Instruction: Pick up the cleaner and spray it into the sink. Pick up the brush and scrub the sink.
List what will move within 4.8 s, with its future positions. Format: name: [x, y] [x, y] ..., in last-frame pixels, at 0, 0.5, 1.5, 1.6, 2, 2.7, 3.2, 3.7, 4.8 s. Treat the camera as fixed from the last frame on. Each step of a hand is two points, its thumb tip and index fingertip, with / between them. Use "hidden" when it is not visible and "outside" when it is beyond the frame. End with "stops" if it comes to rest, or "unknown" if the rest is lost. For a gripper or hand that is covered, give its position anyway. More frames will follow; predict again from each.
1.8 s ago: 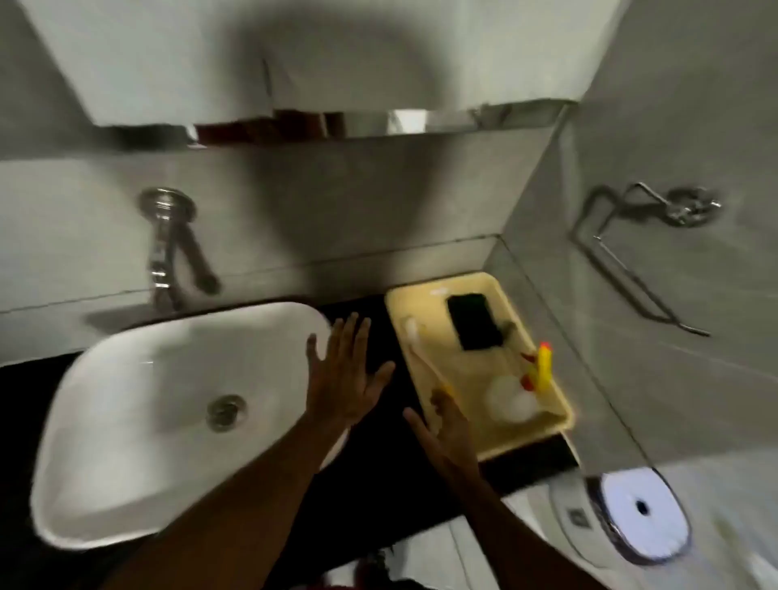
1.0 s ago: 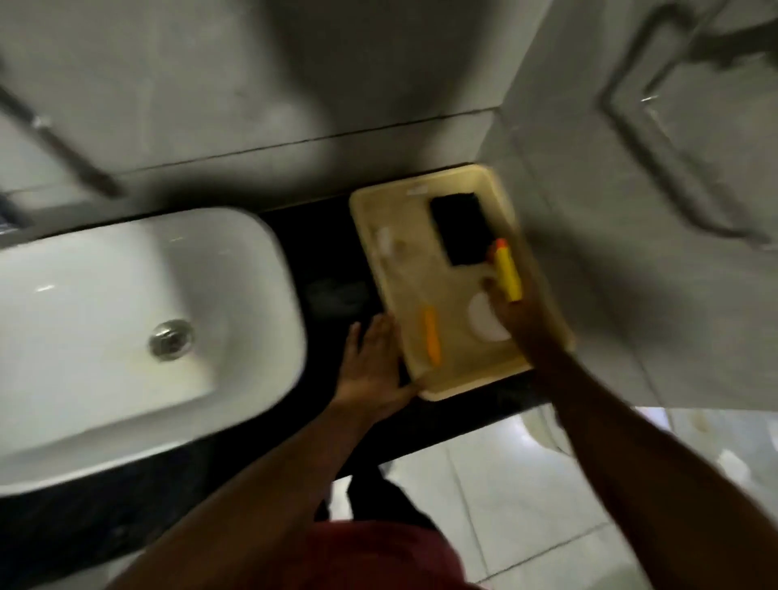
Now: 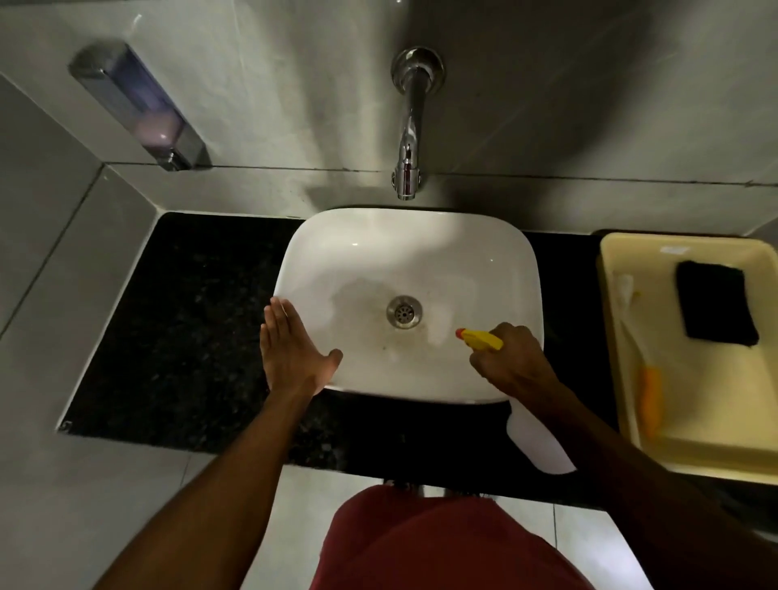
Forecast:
spray bottle with yellow and red trigger: [525, 411] [525, 416] [753, 422] [764, 415] [762, 415] [754, 416] stops
white scrub brush with orange handle: [642, 350] [642, 350] [642, 350] [642, 350] [642, 350] [668, 349] [506, 316] [406, 331] [440, 304]
left hand: [340, 352]/[279, 303] [341, 352]/[282, 301] [556, 363]/[528, 307] [623, 388]/[590, 328] [663, 431]/[628, 363] [665, 432]/[621, 358] [341, 320]/[274, 294] [332, 324]/[269, 299] [328, 321]/[269, 297]
right hand: [478, 355]/[486, 360] [466, 356]/[479, 359] outside outside [776, 407]/outside [657, 373]/[668, 392] [516, 348]/[527, 337] [413, 337]/[433, 334] [442, 311]/[463, 318]

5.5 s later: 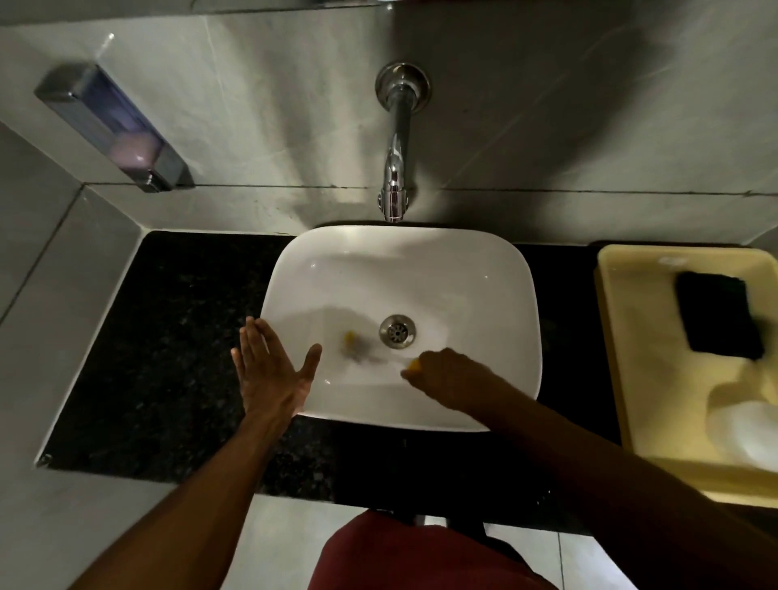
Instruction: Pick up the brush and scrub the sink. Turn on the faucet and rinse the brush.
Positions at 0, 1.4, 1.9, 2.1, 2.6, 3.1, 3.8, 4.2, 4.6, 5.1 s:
white scrub brush with orange handle: [401, 361] [452, 351] [450, 335] [446, 332] [449, 329] [461, 344] [442, 328] [458, 343] [463, 332] [479, 329]
left hand: [314, 347]/[255, 323] [419, 192]/[381, 198] [392, 209]/[395, 199] [380, 205]/[388, 198] [362, 209]/[378, 186] [394, 213]/[391, 198] [393, 207]/[398, 195] [393, 205]/[396, 191] [404, 209]/[394, 195] [427, 193]/[389, 199]
right hand: [407, 370]/[426, 376] [473, 364]/[453, 380] [471, 343]/[458, 362] [465, 343]/[454, 363] [467, 331]/[462, 356] [484, 348]/[476, 373] [464, 333]/[450, 357] [484, 351]/[463, 374] [482, 337]/[481, 347] [488, 344]/[497, 334]

